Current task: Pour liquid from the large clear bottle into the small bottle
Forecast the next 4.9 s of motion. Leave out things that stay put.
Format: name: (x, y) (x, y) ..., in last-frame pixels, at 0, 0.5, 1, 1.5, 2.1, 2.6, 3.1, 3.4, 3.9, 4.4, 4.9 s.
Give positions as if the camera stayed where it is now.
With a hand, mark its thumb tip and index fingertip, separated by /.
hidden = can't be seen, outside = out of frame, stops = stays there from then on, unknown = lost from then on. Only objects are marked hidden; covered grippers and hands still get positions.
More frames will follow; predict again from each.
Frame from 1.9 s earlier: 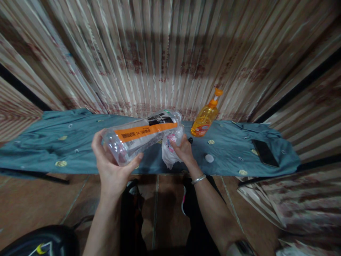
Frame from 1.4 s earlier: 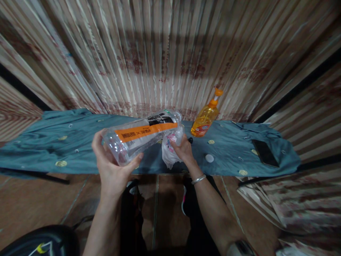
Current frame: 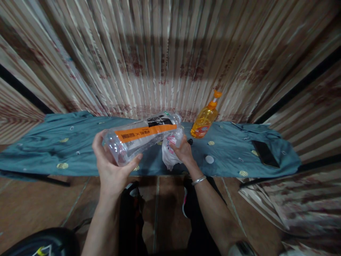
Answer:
left hand: (145, 154)/(110, 131) (143, 152)/(108, 130) (139, 151)/(106, 127) (137, 149)/(106, 125) (141, 147)/(109, 123) (143, 149)/(108, 122) (142, 150)/(107, 122) (140, 150)/(108, 122) (138, 150)/(107, 123) stops

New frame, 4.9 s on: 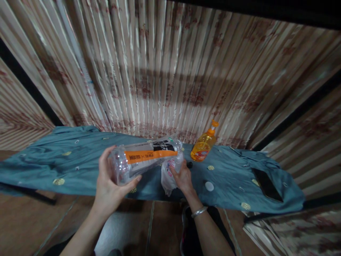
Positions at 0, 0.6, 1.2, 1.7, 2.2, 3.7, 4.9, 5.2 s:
left hand: (141, 173)/(116, 147) (142, 174)/(116, 146) (143, 173)/(117, 145) (142, 174)/(116, 145) (140, 172)/(115, 144) (137, 168)/(114, 141) (135, 167)/(111, 139) (135, 167)/(110, 140)

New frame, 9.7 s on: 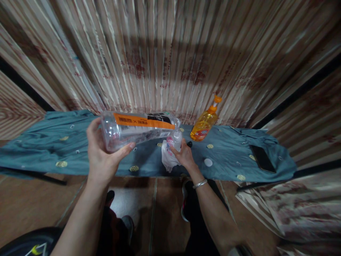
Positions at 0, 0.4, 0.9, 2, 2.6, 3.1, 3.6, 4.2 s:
left hand: (138, 147)/(105, 116) (138, 147)/(105, 117) (137, 145)/(106, 117) (138, 145)/(105, 116) (138, 145)/(105, 116) (138, 144)/(105, 115) (137, 142)/(107, 115) (135, 138)/(108, 113)

